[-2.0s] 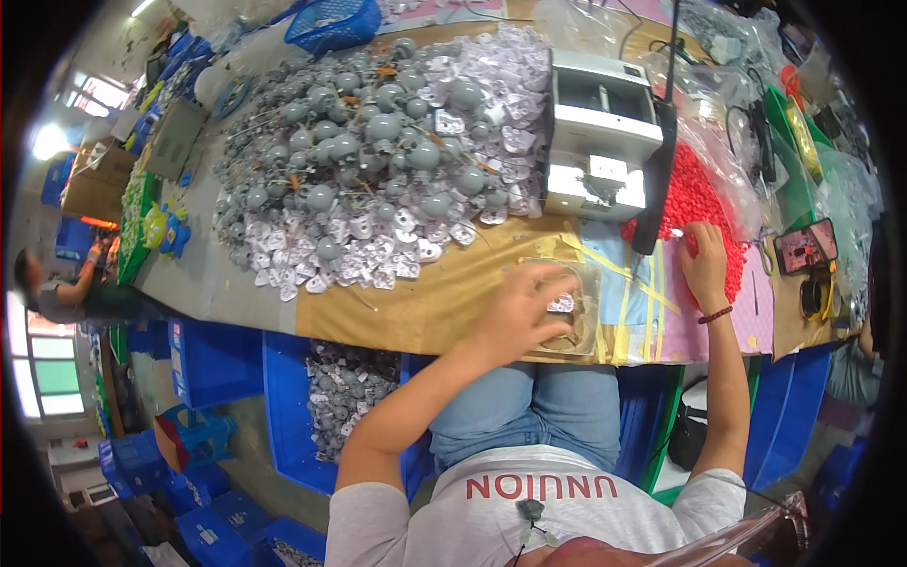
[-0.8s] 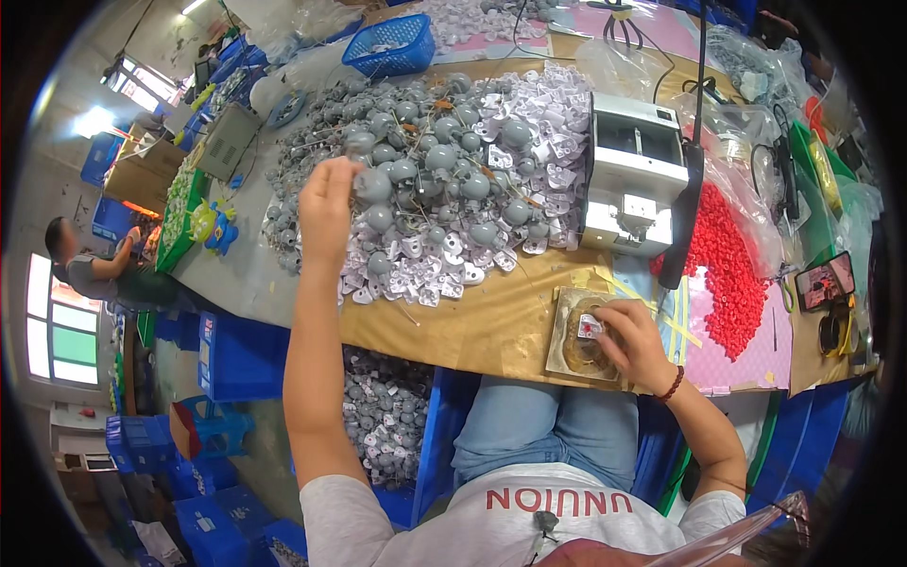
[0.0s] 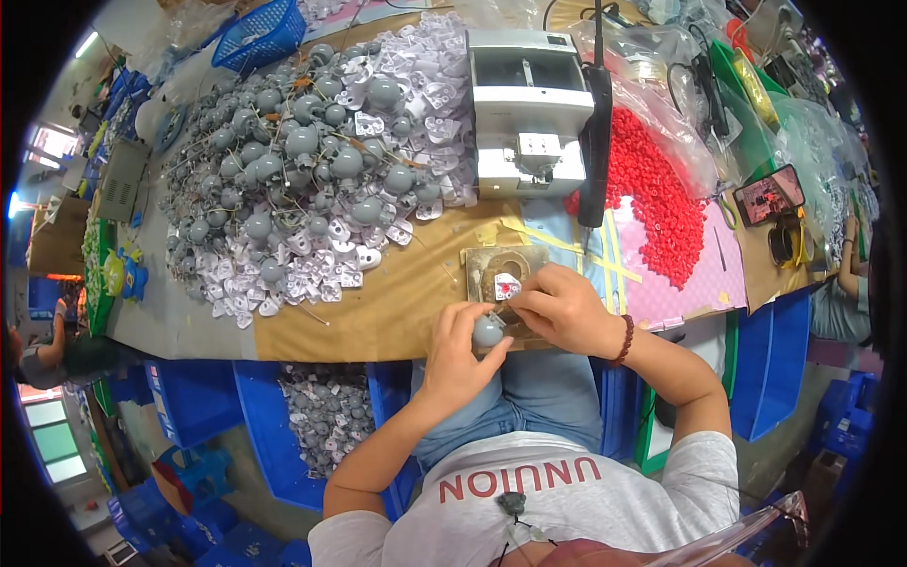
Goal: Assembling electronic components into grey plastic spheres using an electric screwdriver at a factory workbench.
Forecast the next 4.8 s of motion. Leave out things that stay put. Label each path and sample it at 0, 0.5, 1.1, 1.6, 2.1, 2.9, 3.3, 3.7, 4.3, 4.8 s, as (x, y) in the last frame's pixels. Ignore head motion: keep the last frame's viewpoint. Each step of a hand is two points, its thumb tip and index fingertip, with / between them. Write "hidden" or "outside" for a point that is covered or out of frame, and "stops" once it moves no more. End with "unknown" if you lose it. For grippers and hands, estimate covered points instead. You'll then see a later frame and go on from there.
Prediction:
grey plastic spheres joined by wire: (488, 333) (489, 314) (479, 304) (475, 279) (479, 284) (487, 292) (488, 289) (488, 289) (484, 289) (504, 275)
left hand: (505, 341)/(488, 307) (502, 324)/(491, 291) (493, 315)/(478, 283) (488, 287)/(476, 259) (487, 296)/(483, 263) (486, 311)/(502, 287) (488, 310)/(499, 289) (491, 309)/(500, 290) (489, 313)/(496, 291) (506, 299)/(508, 267)
right hand: (523, 315)/(516, 306) (525, 310)/(514, 293) (522, 291)/(511, 278) (523, 300)/(507, 293) (526, 303)/(507, 289) (566, 304)/(557, 286) (565, 278)/(559, 252) (545, 286)/(529, 261) (508, 288)/(520, 253) (591, 154)/(610, 127)

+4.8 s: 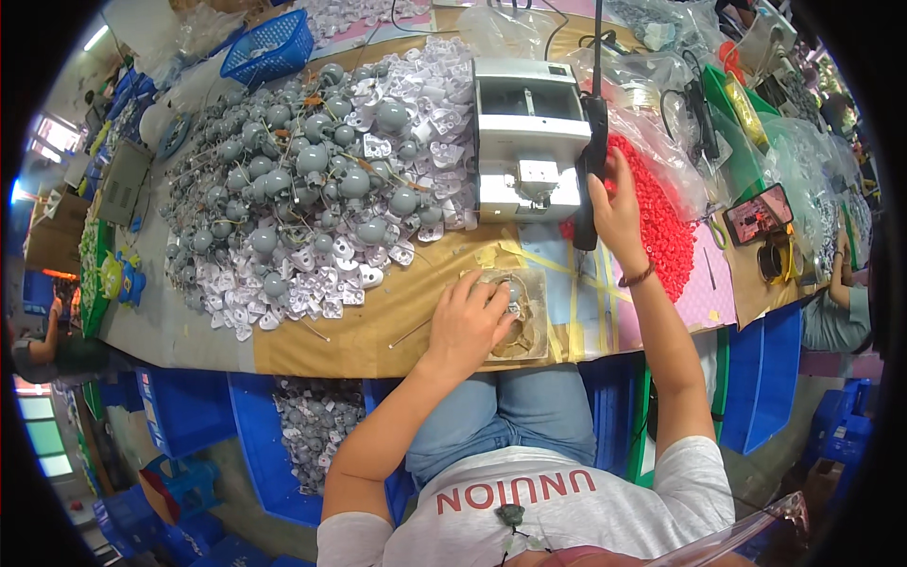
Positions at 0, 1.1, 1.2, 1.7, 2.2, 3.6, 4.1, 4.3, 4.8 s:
black electric screwdriver: (591, 170) (577, 200) (577, 211) (570, 264) (556, 261) (590, 171) stops
grey plastic spheres joined by wire: (502, 296) (506, 308) hidden hidden hidden (506, 303) (503, 301) (477, 353) hidden
left hand: (503, 320)/(505, 289) (502, 319)/(504, 292) (503, 319)/(505, 292) (502, 321)/(500, 301) (499, 317)/(500, 291) (503, 321)/(500, 296) (504, 321)/(497, 297) (478, 373)/(471, 347) (335, 327)/(320, 321)
right hand: (585, 181)/(604, 155) (510, 246)/(521, 205) (509, 261)/(528, 199) (492, 306)/(497, 264) (493, 305)/(500, 268) (508, 273)/(506, 265) (501, 262)/(500, 263) (538, 280)/(528, 267) (635, 232)/(636, 223)

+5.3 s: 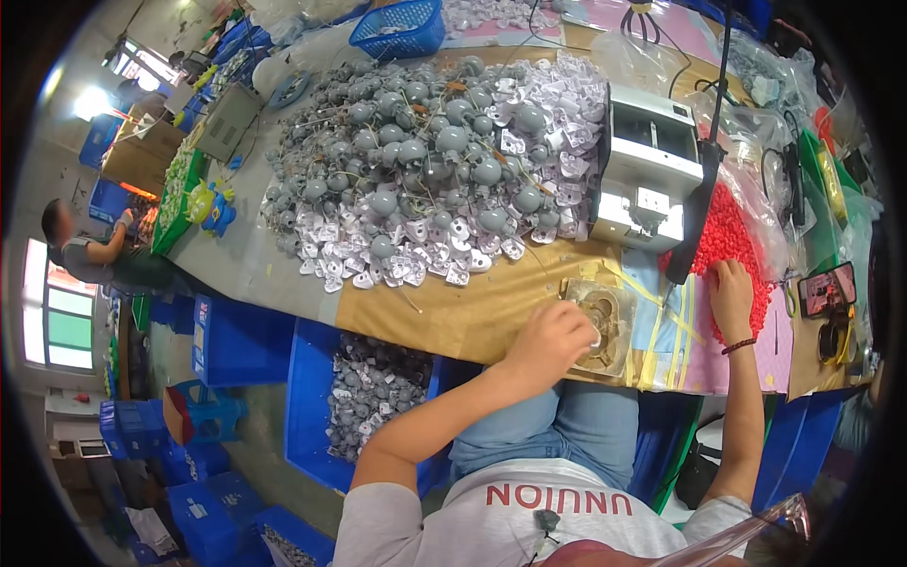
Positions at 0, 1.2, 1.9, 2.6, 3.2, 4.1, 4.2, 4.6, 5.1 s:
grey plastic spheres joined by wire: hidden (290, 192) (317, 353) (547, 358) (564, 370) (584, 332) (583, 330) (582, 330) (590, 317)
small white plastic plate: (594, 340) (595, 320) stops
tiny red plastic piece: hidden (692, 277) (591, 325) (594, 320) hidden hidden hidden hidden hidden
left hand: (580, 348)/(588, 334) (296, 206)/(273, 178) (306, 423)/(267, 307) (553, 377)/(554, 338) (566, 379)/(578, 357) (569, 348)/(593, 322) stops
right hand: (716, 275)/(717, 269) (695, 289)/(693, 279) (591, 336)/(593, 326) (606, 350)/(600, 332) (602, 349)/(593, 324) (642, 330)/(648, 319) (638, 320)/(645, 308) (639, 315)/(643, 307) (602, 325)/(599, 298)

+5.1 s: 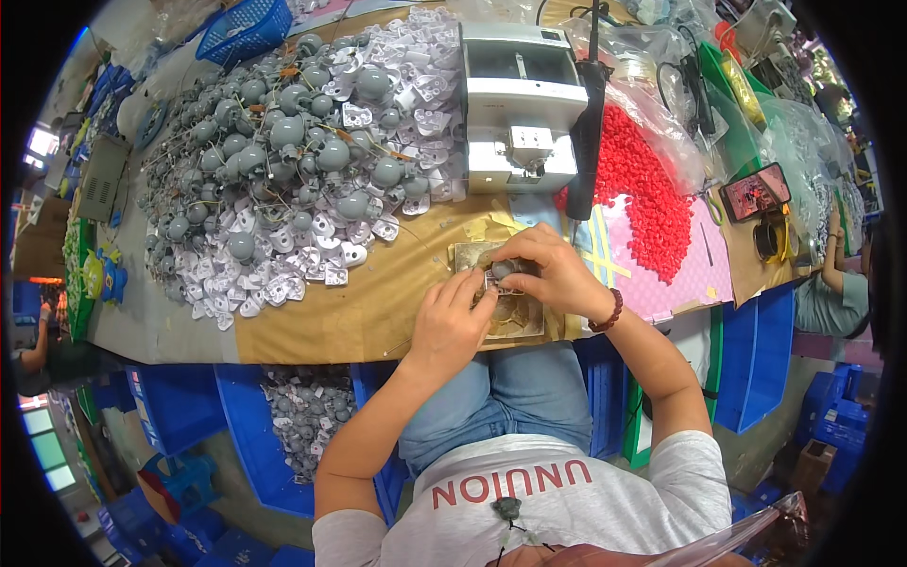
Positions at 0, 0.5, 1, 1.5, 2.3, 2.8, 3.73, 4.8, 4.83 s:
black electric screwdriver: (585, 142) (588, 139) (660, 80) (578, 101) (625, 93) (568, 116) (583, 248) (593, 142) (593, 142)
left hand: (480, 313)/(492, 288) (496, 292)/(499, 264) (496, 294)/(497, 266) stops
right hand: (508, 285)/(496, 257) (581, 151)/(605, 124) (578, 92)/(607, 45) (511, 140)/(532, 106) (533, 128)/(546, 96) (511, 154)/(517, 114) (488, 276)/(495, 264) (502, 224)/(504, 223) (501, 223)/(503, 222)

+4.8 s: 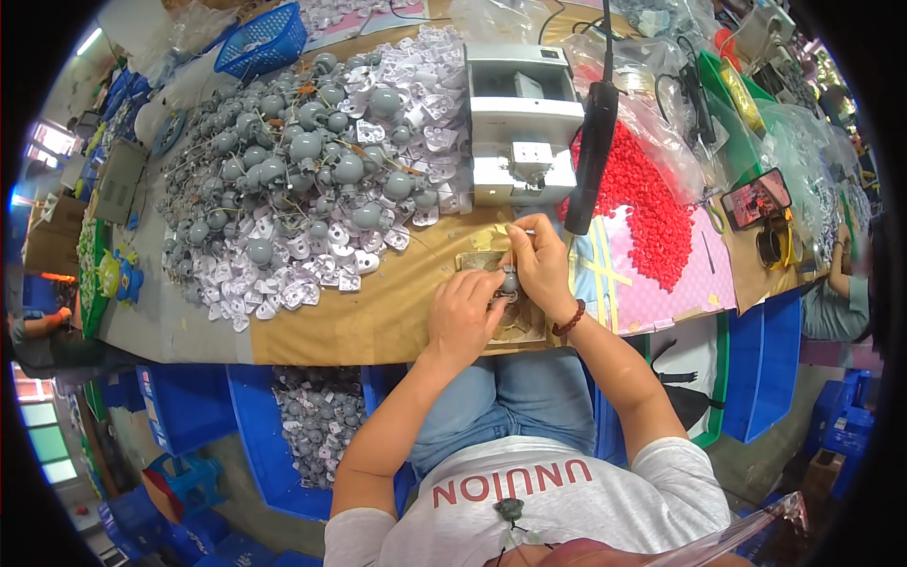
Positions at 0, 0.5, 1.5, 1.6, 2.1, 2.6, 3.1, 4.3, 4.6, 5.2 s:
grey plastic spheres joined by wire: (398, 186) (398, 186) (398, 186) (398, 186) (392, 178) (543, 334) (482, 349) (486, 303) (488, 296) (499, 288)
tiny red plastic piece: hidden hidden (524, 290) (520, 290) (503, 293) (501, 292) (498, 292) hidden hidden hidden
left hand: (500, 303)/(499, 280) (351, 346)/(353, 324) (500, 302)/(498, 277) (472, 276)/(465, 243) (407, 209)/(410, 171) (529, 362)/(559, 308) (491, 356)/(493, 330) (491, 317)/(501, 293) stops
right hand: (505, 235)/(507, 234) (616, 230)/(613, 221) (538, 289)/(536, 284) (518, 299)/(514, 293) (516, 308)/(506, 293) (543, 294)/(540, 255) (519, 305)/(510, 295) (534, 280)/(531, 263) (520, 282)/(513, 259) (518, 296)/(506, 265)

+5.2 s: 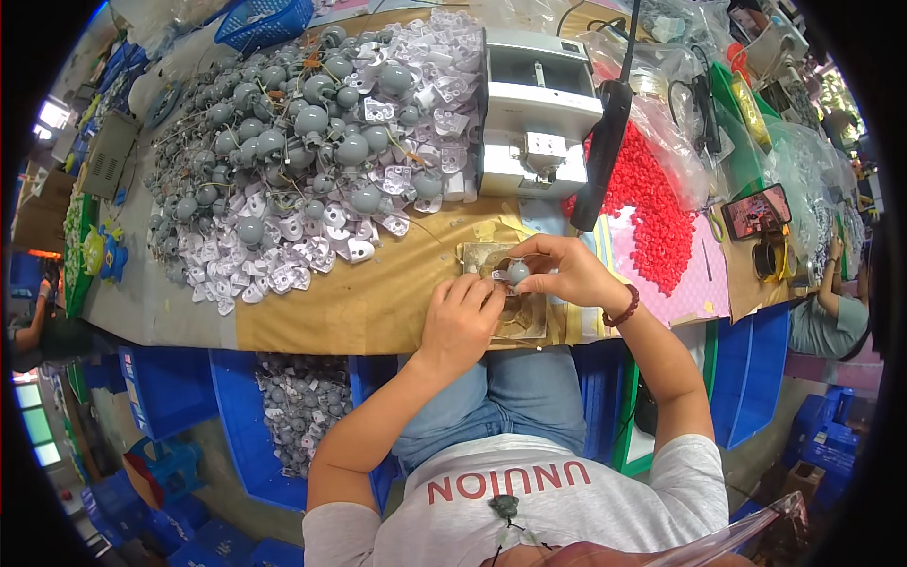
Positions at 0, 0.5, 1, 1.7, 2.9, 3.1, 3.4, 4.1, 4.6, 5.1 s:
black electric screwdriver: (602, 156) (602, 156) (645, 147) (563, 96) (605, 226) (599, 253) (600, 263) (605, 154) stops
left hand: (487, 312)/(500, 290) (501, 296)/(503, 268) (501, 296)/(506, 267) (501, 297)/(503, 267) (500, 292)/(504, 266) (499, 293)/(503, 266) (499, 294)/(503, 268) (502, 300)/(503, 271) (500, 300)/(503, 274) (307, 368)/(301, 347)
right hand: (520, 290)/(508, 258) (513, 276)/(512, 236) (611, 163)/(643, 141) (516, 137)/(529, 93) (516, 258)/(524, 250) (512, 277)/(510, 262) (510, 280)/(499, 261) (597, 192)/(620, 167) (506, 250)/(500, 235) (628, 230)/(627, 212)

